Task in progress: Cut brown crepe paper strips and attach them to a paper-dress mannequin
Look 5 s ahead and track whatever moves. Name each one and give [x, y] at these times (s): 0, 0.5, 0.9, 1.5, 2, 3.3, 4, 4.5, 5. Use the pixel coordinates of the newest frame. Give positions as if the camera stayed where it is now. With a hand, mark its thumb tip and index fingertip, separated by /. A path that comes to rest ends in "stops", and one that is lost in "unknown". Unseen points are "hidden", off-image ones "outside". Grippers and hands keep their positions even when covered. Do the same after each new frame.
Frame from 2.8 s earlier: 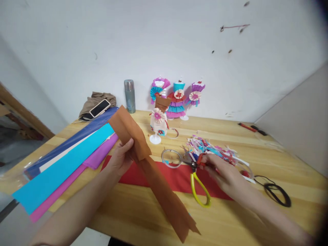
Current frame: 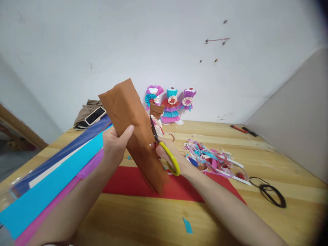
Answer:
brown crepe paper strip: [137, 135] [137, 135] [138, 136] [137, 137] [138, 138] [143, 141] stops
scissors with yellow and red handles: [159, 144] [159, 143] [159, 143] [161, 145] [163, 142] [164, 139] stops
left hand: [133, 126]/[131, 126] [133, 126]/[131, 126] [133, 126]/[132, 127] [135, 127]/[133, 127] [136, 127]/[134, 125] [140, 128]/[137, 130] [140, 128]/[138, 129] stops

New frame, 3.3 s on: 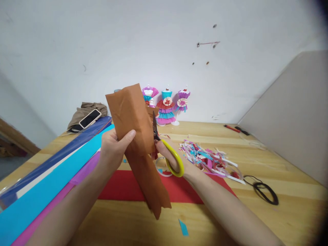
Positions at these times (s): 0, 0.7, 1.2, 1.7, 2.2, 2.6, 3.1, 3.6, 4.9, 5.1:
left hand: [135, 131]/[133, 133] [135, 130]/[133, 131] [135, 131]/[134, 131] [137, 130]/[135, 130] [137, 130]/[133, 129] [131, 126]/[129, 125] [134, 127]/[132, 127] stops

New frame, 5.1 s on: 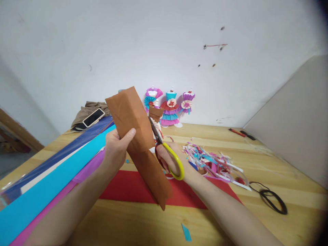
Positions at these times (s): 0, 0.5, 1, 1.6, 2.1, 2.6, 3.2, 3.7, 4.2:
brown crepe paper strip: [139, 143] [141, 147] [144, 151] [144, 151] [144, 151] [144, 151] [136, 140] stops
left hand: [137, 129]/[134, 128] [138, 130]/[136, 128] [141, 133]/[139, 131] [141, 133]/[140, 132] [141, 134]/[140, 133] [141, 134]/[140, 132] [133, 125]/[130, 123] [133, 126]/[131, 125] [132, 127]/[131, 126]

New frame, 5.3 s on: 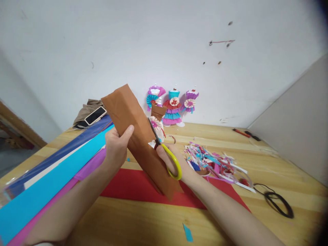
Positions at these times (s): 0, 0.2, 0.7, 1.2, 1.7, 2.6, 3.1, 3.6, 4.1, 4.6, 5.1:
brown crepe paper strip: [140, 139] [140, 140] [124, 132] [118, 127] [129, 128] [167, 167] [171, 189] [167, 187] [171, 184] [171, 183] [173, 185]
scissors with yellow and red handles: [160, 145] [160, 145] [173, 144] [158, 194] [152, 193] [158, 199] stops
left hand: [134, 125]/[133, 124] [134, 124]/[132, 123] [118, 114]/[115, 112] [111, 115]/[109, 112] [118, 117]/[120, 110] [151, 154]/[155, 148] [137, 165]/[134, 156] [135, 162]/[134, 159] [137, 157]/[137, 153] [131, 156]/[134, 156] [138, 162]/[138, 151]
right hand: [151, 147]/[163, 158] [152, 146]/[164, 158] [166, 151]/[180, 158] [161, 202]/[170, 196] [158, 196]/[160, 189] [169, 171]/[166, 161] [170, 186]/[174, 184] [172, 181]/[166, 181] [176, 178]/[169, 176] [177, 179]/[170, 176] [180, 179]/[173, 179]

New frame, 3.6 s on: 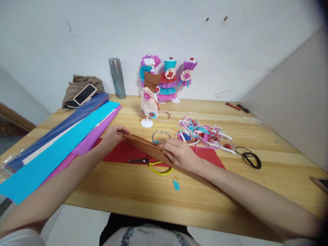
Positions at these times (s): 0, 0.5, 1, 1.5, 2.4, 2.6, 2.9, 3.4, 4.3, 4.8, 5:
brown crepe paper strip: [160, 154] [163, 151] [164, 150] [165, 150] [166, 152] [165, 152] [165, 152] [166, 153] stops
left hand: [130, 136]/[129, 134] [131, 130]/[131, 128] [125, 130]/[129, 130] [132, 134]/[132, 125] [132, 140]/[132, 133] [131, 136]/[131, 136] [126, 130]/[130, 128] [132, 136]/[130, 137] [130, 134]/[126, 140] [130, 121]/[135, 126] [144, 132]/[144, 129]
right hand: [164, 149]/[159, 149] [168, 146]/[162, 144] [169, 145]/[162, 144] [171, 144]/[165, 146] [169, 141]/[171, 149] [169, 142]/[170, 150] [169, 142]/[171, 150] [168, 142]/[172, 151] [165, 142]/[171, 150] [168, 139]/[173, 148] [169, 139]/[174, 148]

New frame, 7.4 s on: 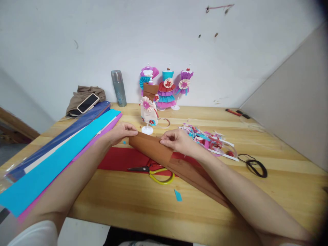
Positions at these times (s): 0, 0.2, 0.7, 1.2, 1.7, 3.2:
brown crepe paper strip: [168, 159] [168, 158] [166, 158] [165, 158] [165, 159] [155, 151]
scissors with yellow and red handles: [151, 172] [151, 172] [151, 172] [151, 172] [151, 172] [144, 186]
left hand: [141, 135]/[137, 135] [141, 134]/[137, 134] [137, 130]/[135, 132] [137, 130]/[135, 132] [135, 127]/[140, 130] [140, 134]/[138, 134]
right hand: [160, 142]/[163, 146] [162, 143]/[168, 147] [167, 147]/[172, 149] [159, 136]/[160, 145] [156, 143]/[160, 149] [153, 188]/[137, 177]

